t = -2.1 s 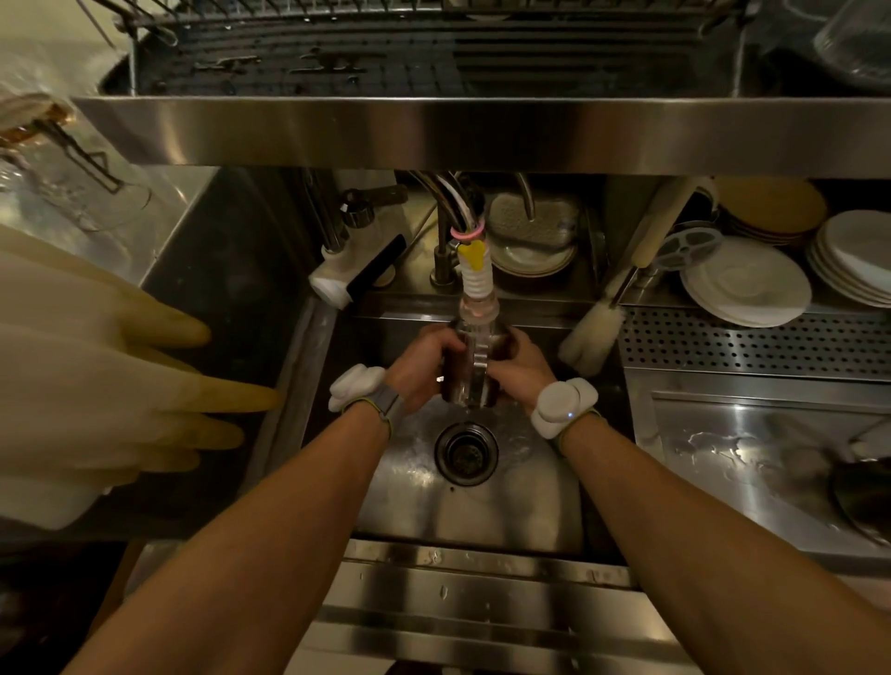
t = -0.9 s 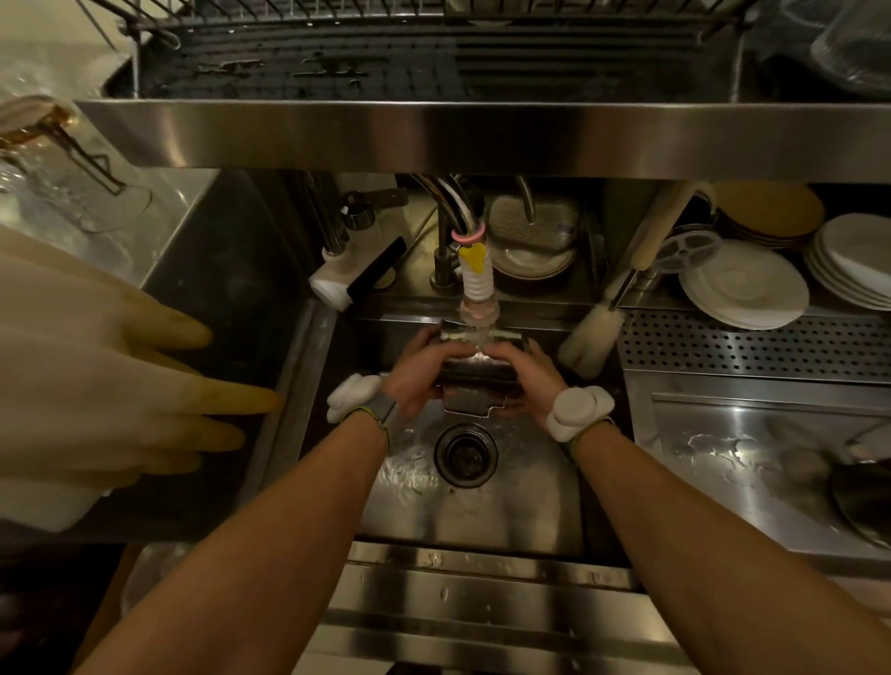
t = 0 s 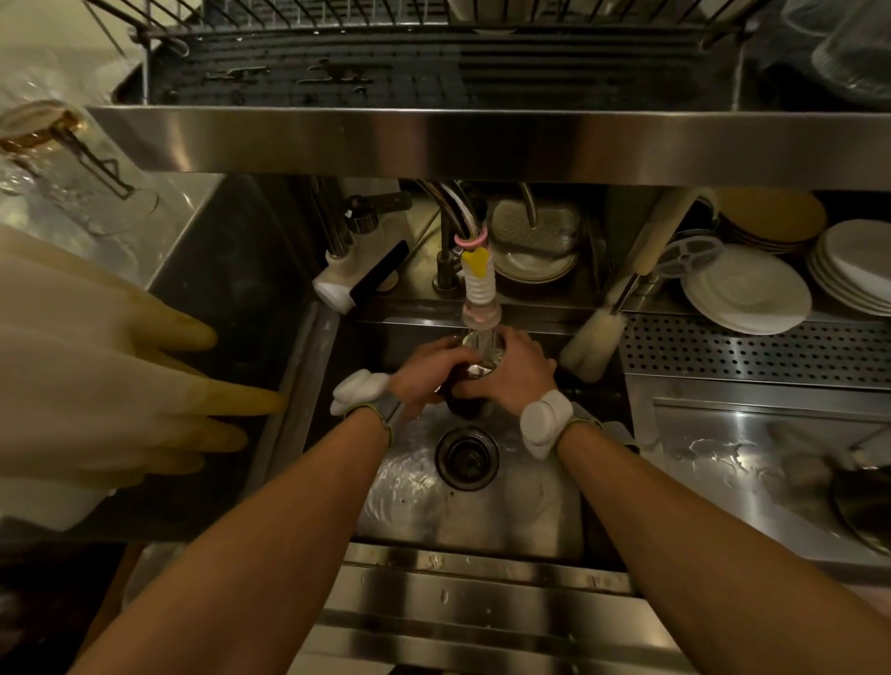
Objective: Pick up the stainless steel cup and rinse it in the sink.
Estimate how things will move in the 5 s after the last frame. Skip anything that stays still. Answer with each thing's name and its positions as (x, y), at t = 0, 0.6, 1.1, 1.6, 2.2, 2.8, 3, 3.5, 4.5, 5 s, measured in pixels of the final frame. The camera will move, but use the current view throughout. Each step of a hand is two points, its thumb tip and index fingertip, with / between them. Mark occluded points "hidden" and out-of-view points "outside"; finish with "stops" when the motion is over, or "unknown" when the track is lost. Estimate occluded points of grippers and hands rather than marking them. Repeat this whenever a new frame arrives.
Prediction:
stainless steel cup: (473, 376) (476, 366) (475, 369) (478, 367) (488, 389) (483, 384) (480, 392) (471, 404) (485, 390) (444, 402)
left hand: (481, 351)/(484, 347) (417, 255)/(379, 188) (412, 242)/(382, 190) (406, 244)/(381, 202) (432, 388)/(428, 336) (503, 442)/(473, 366) (492, 446)/(466, 368) (463, 445)/(455, 368) (490, 347)/(499, 380) (469, 406)/(442, 389)
right hand: (443, 390)/(479, 335) (451, 385)/(482, 328) (447, 391)/(473, 338) (447, 390)/(481, 333) (469, 420)/(500, 358) (465, 418)/(489, 354) (470, 431)/(482, 362) (471, 440)/(473, 368) (457, 421)/(496, 361) (479, 426)/(479, 408)

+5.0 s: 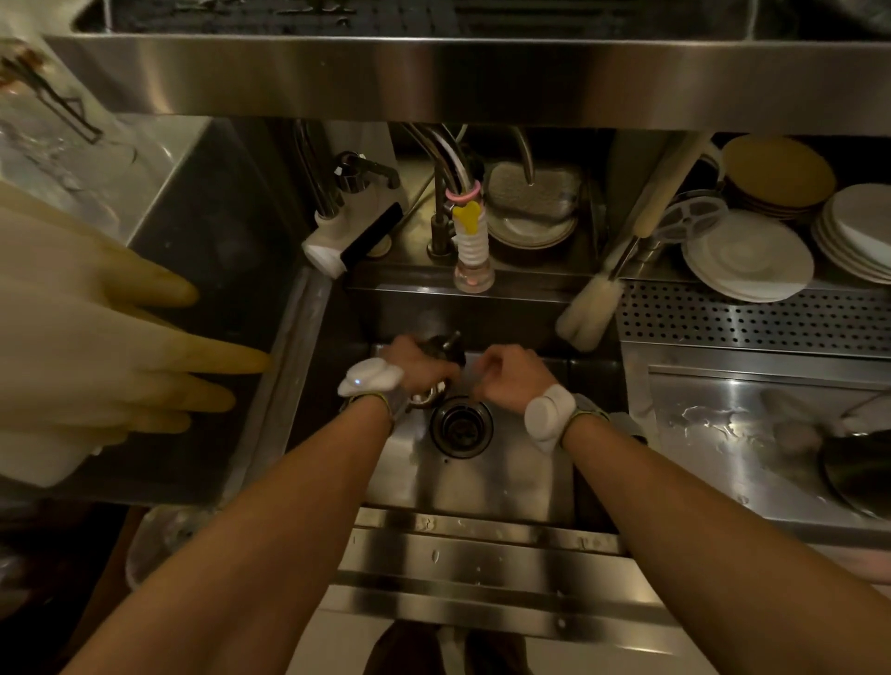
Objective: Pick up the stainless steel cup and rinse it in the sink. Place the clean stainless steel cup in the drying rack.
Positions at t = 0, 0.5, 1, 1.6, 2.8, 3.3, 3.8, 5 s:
stainless steel cup: (437, 369) (462, 373) (486, 378) (486, 358) (454, 263) hidden outside outside
left hand: (462, 373)/(435, 355) (483, 322)/(466, 362) (435, 377)/(412, 366) (465, 403)/(455, 339) (451, 406)/(470, 264) unknown
right hand: (472, 392)/(472, 375) (434, 405)/(458, 330) (474, 405)/(490, 350) (475, 398)/(497, 331) (370, 289)/(468, 184) unknown

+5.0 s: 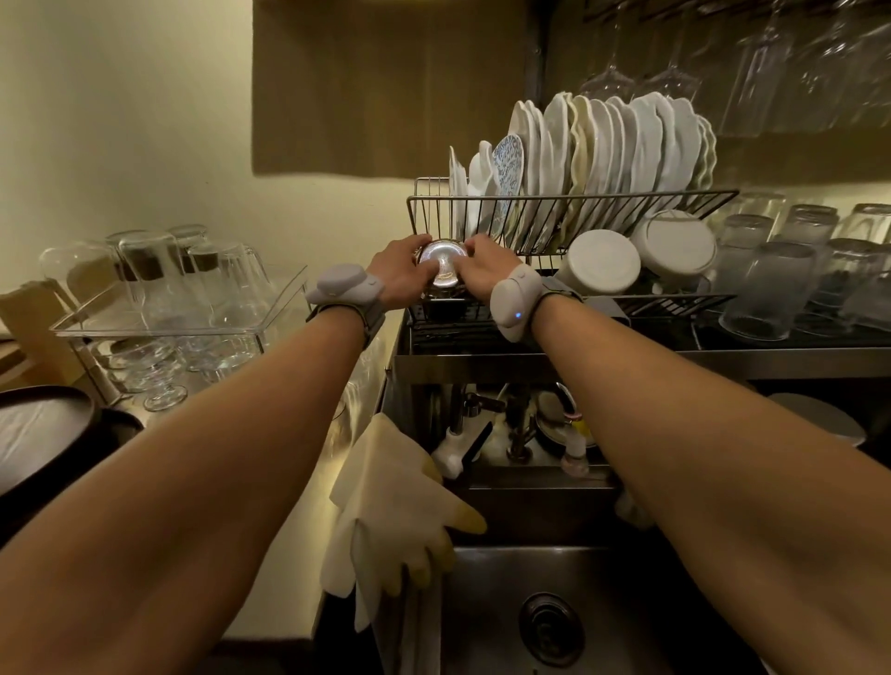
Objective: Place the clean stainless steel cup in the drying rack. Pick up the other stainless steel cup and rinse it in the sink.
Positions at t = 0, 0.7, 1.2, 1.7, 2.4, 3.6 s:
stainless steel cup: (444, 267) (442, 270) (407, 307) stops
stainless steel cup: outside outside outside outside outside (647, 548)
left hand: (437, 262)/(428, 236) (450, 255)/(431, 222) (754, 406)/(732, 371) outside outside (660, 598)/(632, 515)
right hand: (452, 258)/(461, 249) (475, 264)/(490, 246) (777, 418)/(756, 402) outside outside (667, 537)/(646, 526)

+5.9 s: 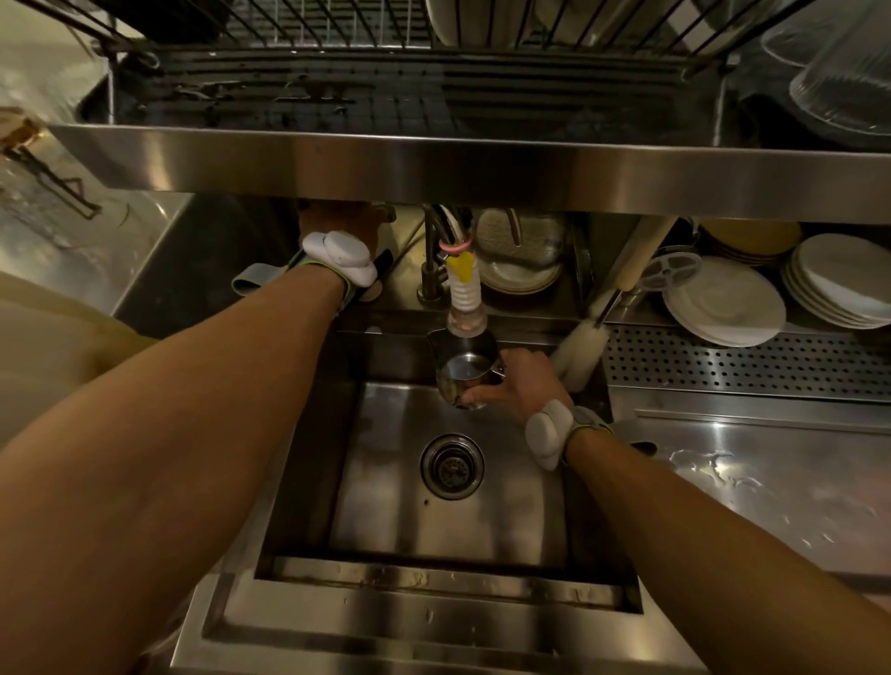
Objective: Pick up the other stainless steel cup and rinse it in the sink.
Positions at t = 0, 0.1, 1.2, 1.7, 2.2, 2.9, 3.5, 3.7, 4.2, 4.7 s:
stainless steel cup: (465, 367) (463, 369) (457, 371) (467, 381) (471, 395) (459, 387) (457, 390) (458, 396) (466, 393) (473, 387)
right hand: (459, 400)/(484, 377) (459, 400)/(483, 378) (456, 400)/(479, 383) (466, 405)/(482, 406) (471, 412)/(489, 417) (462, 407)/(480, 421) (464, 403)/(476, 418) (468, 394)/(486, 417) (468, 392)/(486, 415) (474, 400)/(502, 415)

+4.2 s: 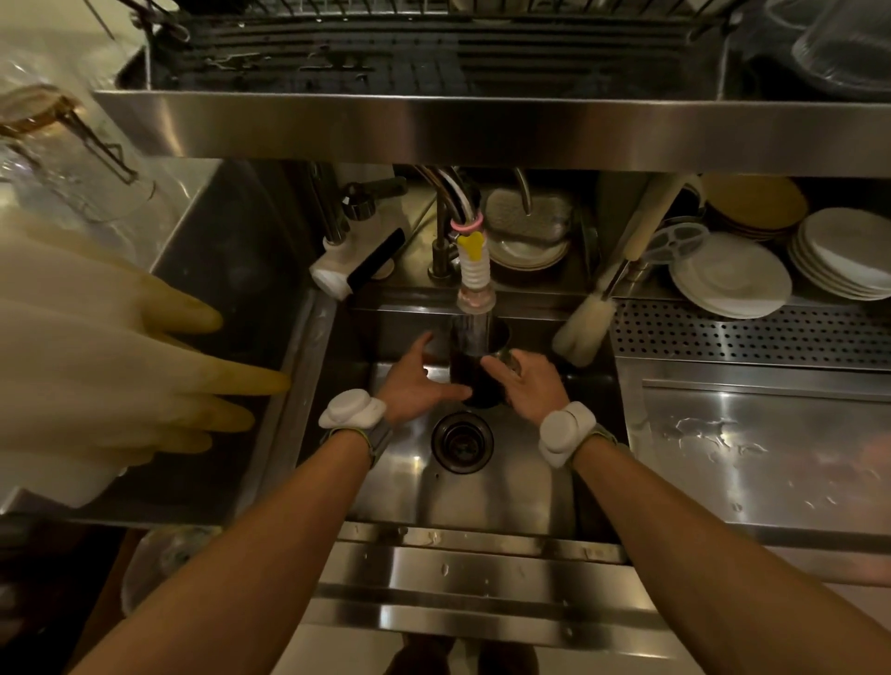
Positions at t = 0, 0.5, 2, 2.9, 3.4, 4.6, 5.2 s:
stainless steel cup: (477, 362) (484, 354) (489, 373) (474, 373) (507, 367) (547, 303) (472, 380)
left hand: (469, 395)/(428, 333) (453, 387)/(428, 349) (433, 388)/(417, 371) (433, 390)/(419, 375) (447, 384)/(430, 367) (463, 366)/(448, 356) (430, 377)/(414, 360)
right hand: (479, 361)/(497, 382) (485, 367)/(513, 381) (500, 349)/(507, 377) (491, 352)/(500, 383) (497, 367)/(516, 382) (556, 327)/(560, 329) (501, 378)/(500, 395)

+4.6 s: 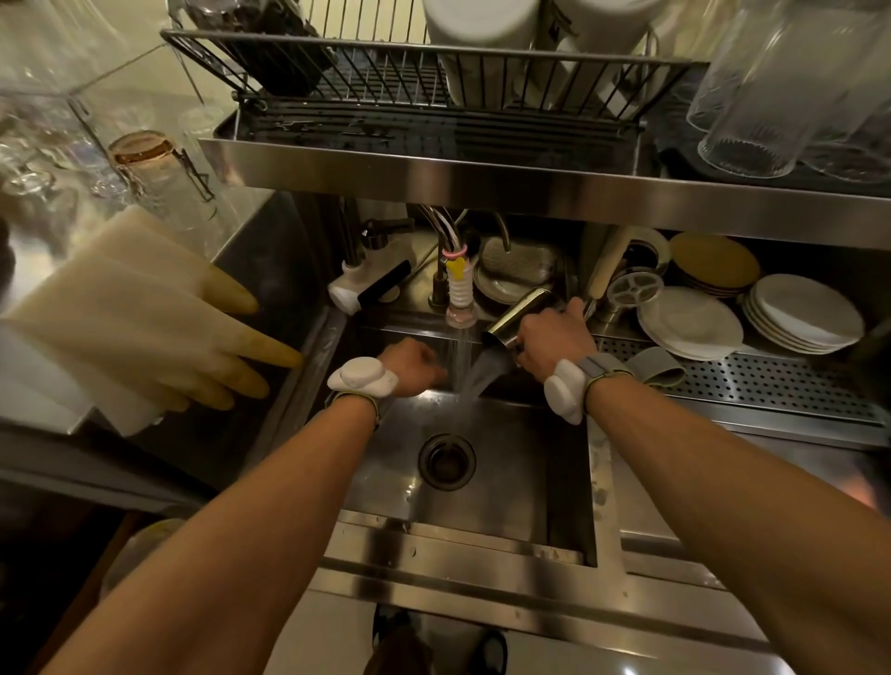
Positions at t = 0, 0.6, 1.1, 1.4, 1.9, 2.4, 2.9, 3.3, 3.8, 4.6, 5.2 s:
stainless steel cup: (522, 323) (457, 388) (447, 379) (447, 376) (455, 368) (472, 377) (505, 357) (513, 323) (510, 323) (467, 370) (507, 340)
left hand: (448, 370)/(437, 363) (420, 381)/(409, 368) (411, 384)/(402, 376) (413, 389)/(403, 379) (420, 389)/(410, 378) (424, 385)/(413, 373) (433, 383)/(425, 379) (436, 381)/(427, 374) (433, 379)/(424, 372) (420, 389)/(409, 381) (434, 378)/(424, 381)
right hand: (528, 343)/(532, 346) (482, 388)/(480, 403) (475, 387)/(471, 396) (478, 382)/(475, 388) (480, 374)/(476, 384) (494, 368)/(493, 383) (502, 361)/(510, 368) (508, 350)/(514, 347) (505, 349)/(513, 351) (488, 369)/(490, 384) (508, 361)/(510, 356)

